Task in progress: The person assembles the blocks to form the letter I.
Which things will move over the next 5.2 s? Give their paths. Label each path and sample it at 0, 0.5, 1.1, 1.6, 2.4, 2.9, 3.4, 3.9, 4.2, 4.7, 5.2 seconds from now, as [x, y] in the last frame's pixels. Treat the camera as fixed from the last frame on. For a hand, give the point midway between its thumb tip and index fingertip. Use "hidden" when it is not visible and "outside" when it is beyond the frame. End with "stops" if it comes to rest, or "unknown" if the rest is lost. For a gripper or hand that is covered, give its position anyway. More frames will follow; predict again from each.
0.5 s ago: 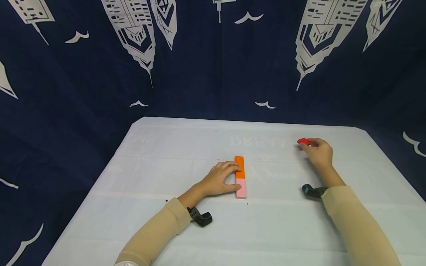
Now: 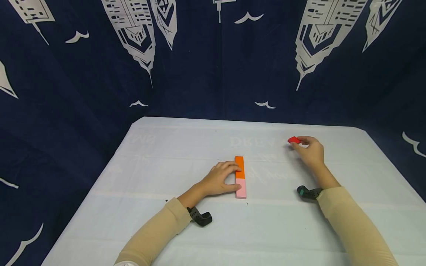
small red block: [294, 140] [284, 141] [273, 143] [265, 144] [250, 147] [245, 148] [240, 149] stops
right hand: [300, 140] [291, 141] [279, 142] [271, 144] [255, 146] [249, 148] [246, 149] stops

